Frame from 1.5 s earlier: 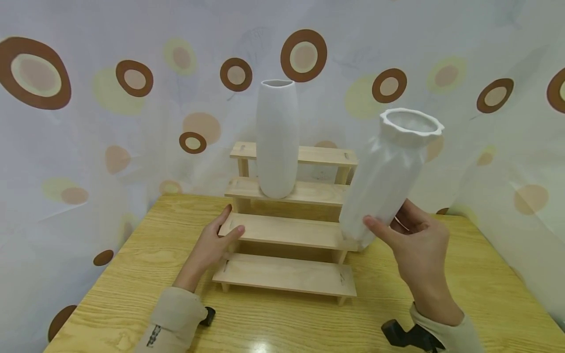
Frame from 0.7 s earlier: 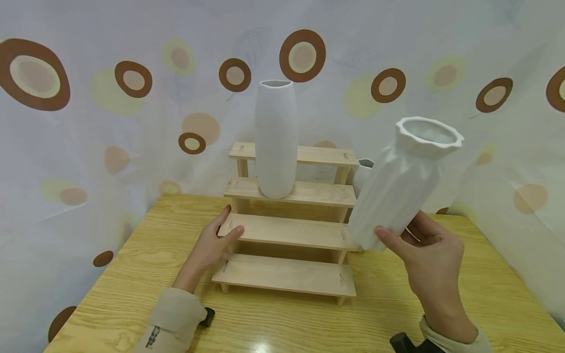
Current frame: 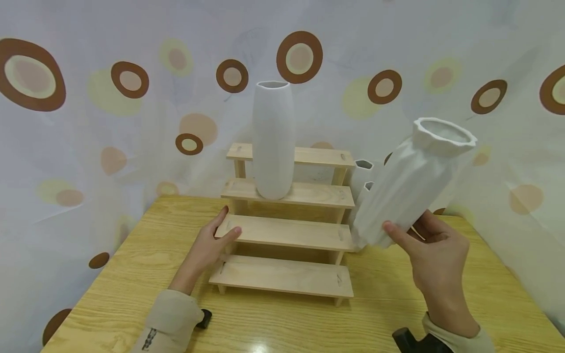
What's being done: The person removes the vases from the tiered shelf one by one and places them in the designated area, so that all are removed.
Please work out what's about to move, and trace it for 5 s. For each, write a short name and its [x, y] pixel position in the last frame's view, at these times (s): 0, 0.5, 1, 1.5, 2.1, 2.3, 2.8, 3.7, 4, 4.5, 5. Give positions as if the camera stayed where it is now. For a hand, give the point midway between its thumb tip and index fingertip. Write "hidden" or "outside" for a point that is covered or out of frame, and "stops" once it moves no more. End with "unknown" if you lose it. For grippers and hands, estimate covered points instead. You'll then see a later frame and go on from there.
white ribbed vase with flared rim: [410, 184] [421, 181] [424, 183] [425, 185] [423, 187] [422, 188] [418, 191] [409, 197] [408, 199] [404, 201] [402, 205]
right hand: [398, 212] [407, 207] [411, 206] [412, 207] [411, 208] [411, 208] [407, 212] [402, 215] [402, 216] stops

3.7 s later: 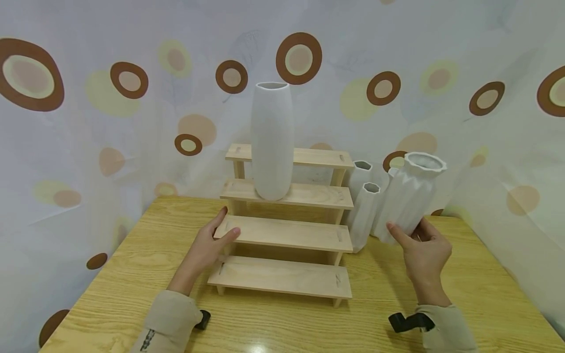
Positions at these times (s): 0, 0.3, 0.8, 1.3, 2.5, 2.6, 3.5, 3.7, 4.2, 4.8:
white ribbed vase with flared rim: [408, 198] [406, 200] [403, 202] [401, 205] [394, 212] [394, 212] [393, 215] stops
right hand: [400, 216] [400, 217] [400, 218] [398, 220] [394, 224] [393, 225] stops

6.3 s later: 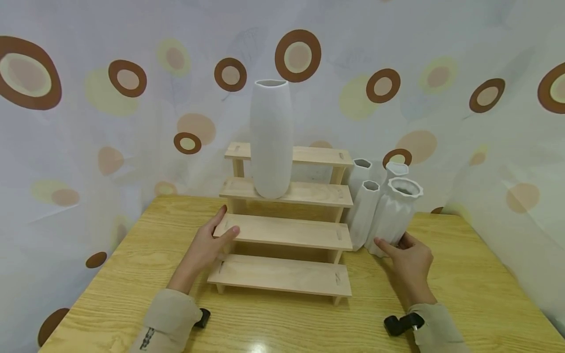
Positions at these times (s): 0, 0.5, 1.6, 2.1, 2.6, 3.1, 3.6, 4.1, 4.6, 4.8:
right hand: [386, 230] [390, 227] [406, 215] [411, 211] [412, 208] [409, 206] [398, 210] [381, 215] [361, 223] [357, 223]

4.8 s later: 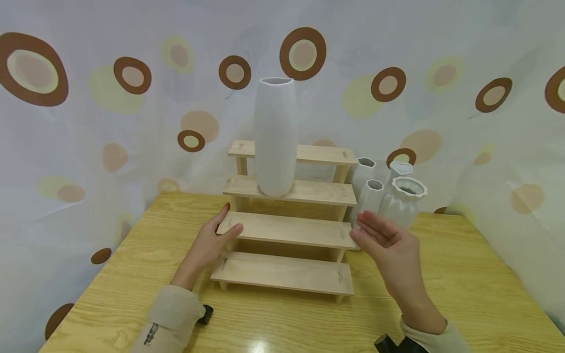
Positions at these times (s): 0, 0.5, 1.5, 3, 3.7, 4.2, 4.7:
right hand: [361, 223] [355, 215] [342, 194] [312, 176] [301, 170] [294, 166] [285, 163]

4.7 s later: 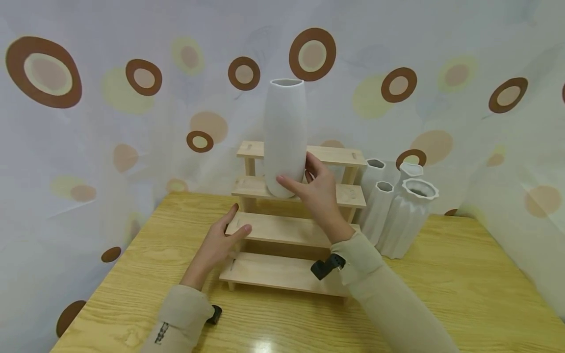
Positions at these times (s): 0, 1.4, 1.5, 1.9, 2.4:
tall smooth white vase: [285, 138] [292, 142] [295, 143] [304, 145] hidden
right hand: [294, 164] [296, 165] [298, 166] [306, 169] unknown

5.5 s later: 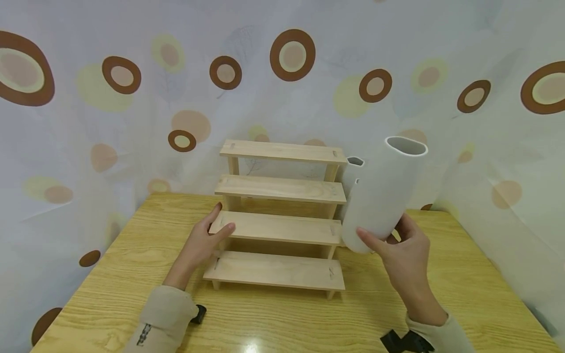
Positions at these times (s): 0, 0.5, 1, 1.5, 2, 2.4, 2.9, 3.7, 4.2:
tall smooth white vase: [382, 195] [387, 206] [384, 217] [380, 225] [375, 230] [373, 233] stops
right hand: [372, 216] [376, 224] [376, 233] [374, 238] [371, 244] [370, 246] [368, 246] [373, 246] unknown

